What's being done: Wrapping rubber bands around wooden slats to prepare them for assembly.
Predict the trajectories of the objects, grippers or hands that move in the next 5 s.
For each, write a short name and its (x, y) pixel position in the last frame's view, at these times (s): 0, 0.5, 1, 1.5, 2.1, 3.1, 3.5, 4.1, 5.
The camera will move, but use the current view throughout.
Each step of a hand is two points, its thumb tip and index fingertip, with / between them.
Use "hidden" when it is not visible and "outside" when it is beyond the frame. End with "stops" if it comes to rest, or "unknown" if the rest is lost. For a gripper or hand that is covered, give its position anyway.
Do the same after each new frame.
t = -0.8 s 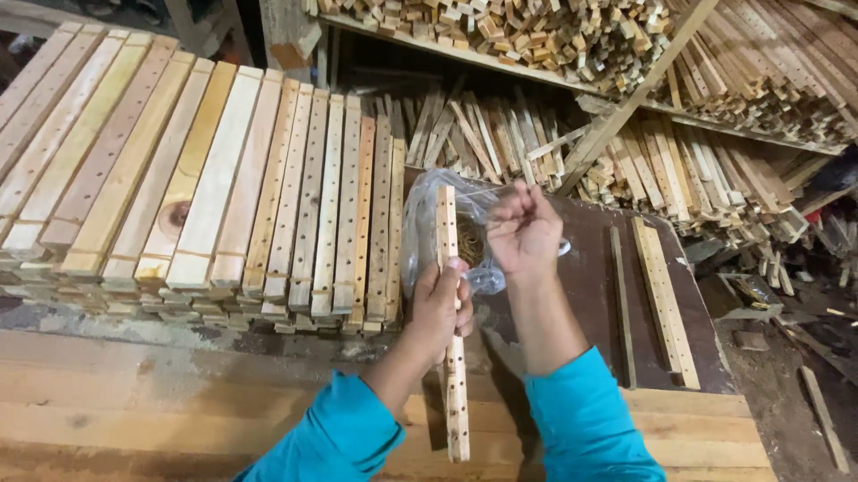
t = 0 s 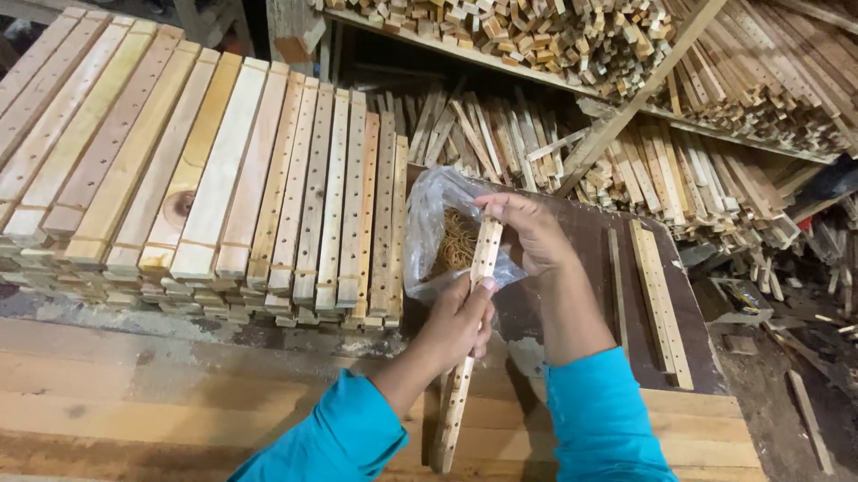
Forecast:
bundle of drilled wooden slats: (469, 340) (490, 294) (432, 284) (453, 332) (457, 341) (458, 342) (464, 345) (463, 344) (468, 352)
thin tan rubber band: (489, 238) (494, 295) (500, 370) (471, 447) (475, 455) (463, 472) (461, 476) hidden hidden
thin tan rubber band: hidden hidden hidden hidden (481, 264) (482, 223) (467, 246) (470, 235) (484, 240)
left hand: (490, 279)/(495, 296) (469, 262)/(518, 271) (438, 253)/(441, 239) (451, 254)/(462, 270) (469, 279)/(475, 283) (463, 261)/(473, 278) (478, 262)/(483, 299) (479, 263)/(483, 306) (490, 280)/(495, 298)
right hand: (494, 207)/(483, 198) (568, 198)/(557, 183) (518, 387)/(511, 369) (471, 259)/(477, 254) (509, 233)/(496, 238) (539, 199)/(537, 233) (488, 210)/(492, 196) (475, 213)/(481, 206) (490, 223)/(476, 212)

